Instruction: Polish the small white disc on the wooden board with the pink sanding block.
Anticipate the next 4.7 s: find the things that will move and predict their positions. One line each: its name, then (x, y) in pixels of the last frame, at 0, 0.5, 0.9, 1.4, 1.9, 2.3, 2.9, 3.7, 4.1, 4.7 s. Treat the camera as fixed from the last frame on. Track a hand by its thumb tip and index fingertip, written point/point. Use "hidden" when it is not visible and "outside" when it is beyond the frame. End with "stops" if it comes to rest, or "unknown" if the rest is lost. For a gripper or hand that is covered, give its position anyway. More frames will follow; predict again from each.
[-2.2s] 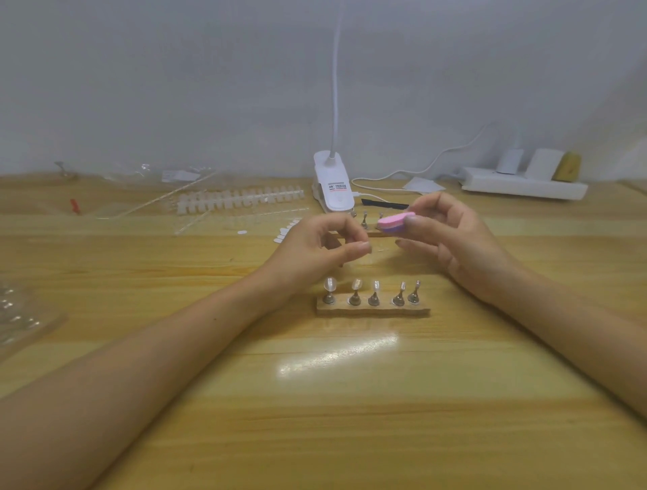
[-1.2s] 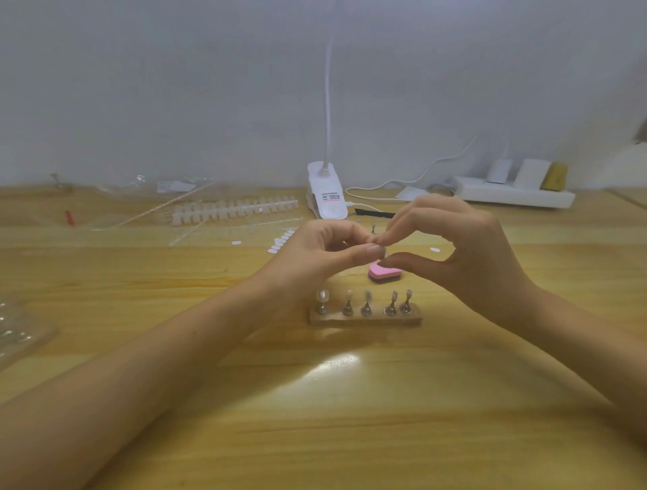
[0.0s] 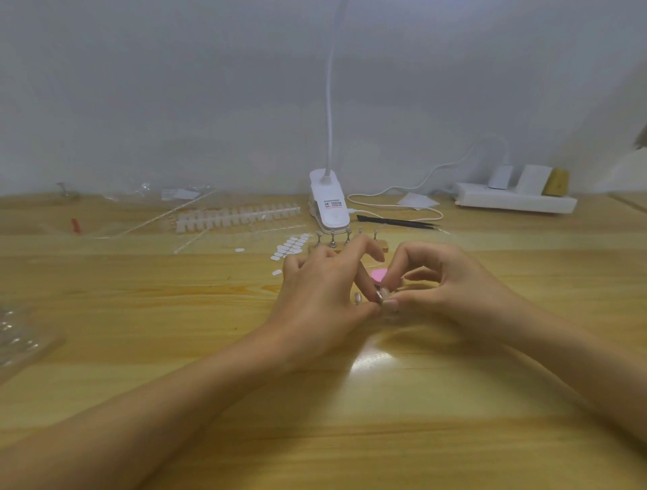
pink and purple sanding block: (378, 275) (378, 275) (378, 275) (378, 275) (378, 275) (411, 255) hidden hidden hidden hidden
small clear nail tip: hidden hidden hidden hidden hidden hidden hidden (381, 278) (398, 261) (373, 244)
clear plastic strip of nail tips: hidden hidden hidden hidden hidden hidden (367, 282) (365, 282) (370, 280) (354, 277)
left hand: (397, 297)/(386, 253) (403, 297)/(388, 236) (402, 300)/(384, 234) (386, 297)/(388, 237) (386, 301)/(392, 235) (365, 263)/(375, 262) (342, 288)/(356, 280) (344, 287)/(356, 281) (345, 286)/(359, 278) (374, 253)/(372, 240)
right hand: (380, 309)/(394, 292) (375, 306)/(387, 292) (375, 309)/(388, 297) (370, 286)/(366, 269) (395, 271)/(390, 263) (401, 266)/(411, 257) (385, 282)/(387, 274) (386, 281)/(384, 276) (400, 254)/(402, 259) (375, 244)/(377, 245)

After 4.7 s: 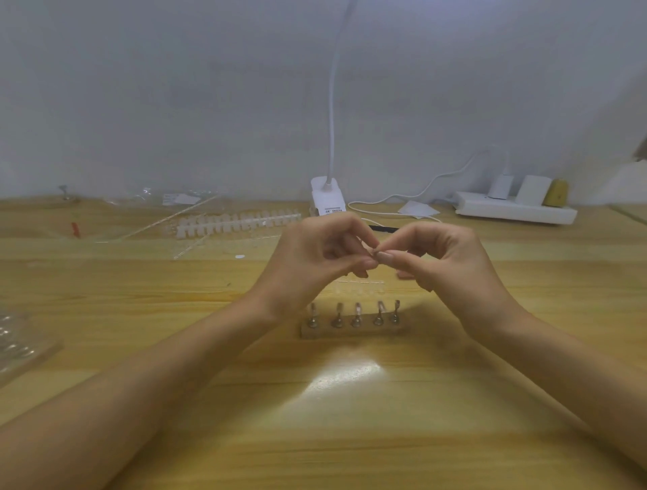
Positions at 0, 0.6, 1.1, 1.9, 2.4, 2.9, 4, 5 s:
pink and purple sanding block: hidden (403, 270) (370, 269) (374, 282) (379, 269) stops
small clear nail tip: (374, 254) (343, 256) (361, 252) (365, 264) stops
left hand: (375, 262)/(373, 249) (342, 254)/(338, 254) (359, 252)/(355, 255) (363, 265)/(361, 264) stops
right hand: (376, 254)/(378, 255) (404, 275)/(403, 266) (381, 262)/(376, 252) (375, 269)/(381, 263) (382, 263)/(387, 257) (379, 264)/(385, 260) stops

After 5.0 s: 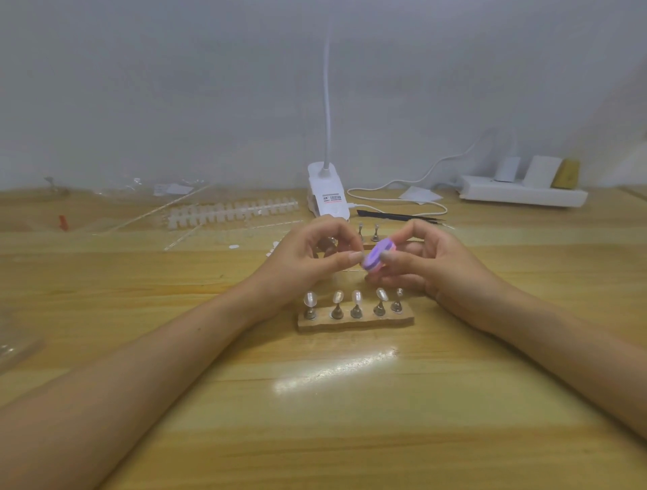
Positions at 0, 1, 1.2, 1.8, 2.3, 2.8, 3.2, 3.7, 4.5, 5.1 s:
pink and purple sanding block: (378, 255) (369, 267) (377, 255) (381, 249) (376, 253) (367, 267) (372, 261) (366, 271) (371, 258) (372, 258)

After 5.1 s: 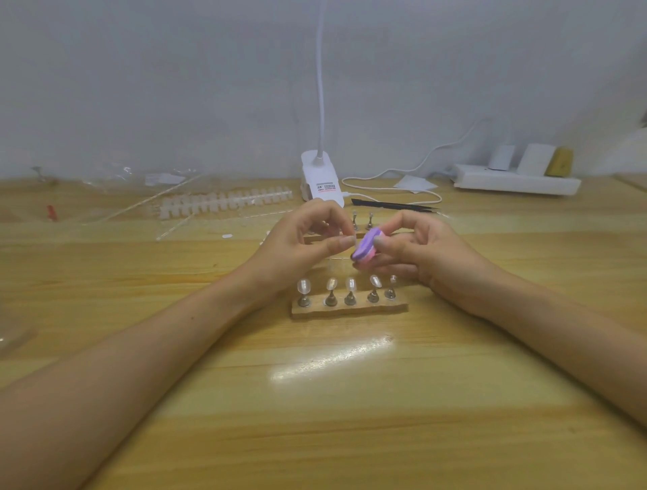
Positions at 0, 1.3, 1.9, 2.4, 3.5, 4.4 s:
pink and purple sanding block: (366, 245) (367, 242) (361, 258) (362, 253) (389, 221) (399, 244)
left hand: (355, 241)/(351, 242) (356, 242)/(352, 243) (356, 239)/(352, 239) (356, 239)/(351, 240) (358, 240)/(354, 240) (365, 231)/(366, 234)
right hand: (372, 239)/(373, 237) (373, 238)/(376, 236) (369, 246)/(371, 243) (367, 244)/(370, 241) (397, 216)/(394, 212) (363, 249)/(363, 230)

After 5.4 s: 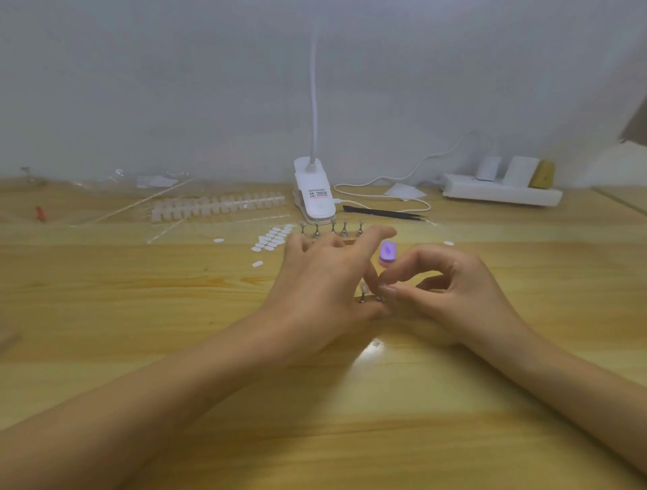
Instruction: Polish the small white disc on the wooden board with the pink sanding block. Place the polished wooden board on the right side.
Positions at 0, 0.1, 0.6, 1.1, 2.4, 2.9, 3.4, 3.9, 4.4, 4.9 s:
wooden board with metal pins and nail tips: (338, 311) (338, 311) (338, 311) (338, 311) (338, 311) (348, 309) (361, 305) (362, 287) (365, 285) (453, 276)
small clear nail tip: (364, 287) (364, 287) (364, 287) (364, 287) (364, 287) (364, 287) (364, 287) (390, 285) (394, 284) (477, 270)
small clear nail tip: (380, 286) (380, 285) (379, 285) (378, 287) hidden (383, 289) (383, 289) (408, 285) (411, 283) (492, 266)
left hand: (400, 294)/(401, 221) (400, 287)/(400, 217) (389, 281)/(389, 226) (391, 284)/(393, 221) (393, 290)/(396, 222) (387, 288)/(392, 223) (392, 306)/(394, 223) (313, 249)/(341, 239) (305, 256)/(327, 244) (320, 276)/(326, 265)
right hand: (379, 290)/(384, 288) (378, 289)/(384, 287) (378, 290)/(383, 289) (380, 293)/(383, 292) (372, 281)/(364, 263) (378, 326)/(368, 271) (378, 311)/(369, 258) (400, 291)/(386, 241) (406, 291)/(390, 241) (481, 278)/(445, 222)

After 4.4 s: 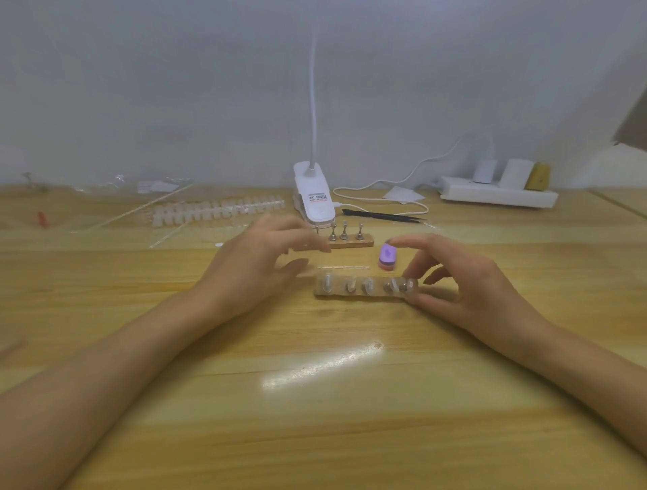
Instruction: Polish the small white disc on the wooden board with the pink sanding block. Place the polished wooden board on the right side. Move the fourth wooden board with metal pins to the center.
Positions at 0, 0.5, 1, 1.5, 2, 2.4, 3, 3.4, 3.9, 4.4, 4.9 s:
wooden board with metal pins and nail tips: (366, 287) (452, 278) (640, 238) outside outside outside outside outside outside outside hidden
wooden board with bare metal pins: (334, 241) (334, 241) (334, 241) (334, 241) (334, 241) (334, 241) (334, 241) (334, 241) (334, 241) (334, 241) (339, 260)
small clear nail tip: (394, 286) (474, 271) hidden hidden hidden hidden hidden hidden hidden hidden hidden
small clear nail tip: (410, 285) (489, 268) hidden hidden hidden hidden hidden hidden hidden hidden hidden
clear plastic strip of nail tips: (345, 270) (345, 270) (355, 275) (421, 284) (447, 280) (467, 276) (499, 271) (499, 271) (499, 271) (459, 281) (417, 293)
left hand: (306, 260)/(327, 247) (321, 279)/(327, 268) (339, 292)/(323, 286) (389, 301)/(385, 289) (430, 297)/(426, 277) (429, 299)/(426, 280) (399, 278)/(406, 266) (468, 277)/(453, 282) (463, 280)/(449, 285) (326, 242)/(322, 192) (309, 261)/(309, 218)
right hand: (406, 292)/(389, 244) (479, 279)/(443, 225) (629, 255)/outside outside outside (645, 239)/(642, 212) (453, 242)/(447, 243) (632, 226)/(635, 226) (631, 230)/(644, 206) (444, 287)/(428, 261) (416, 305)/(408, 288)

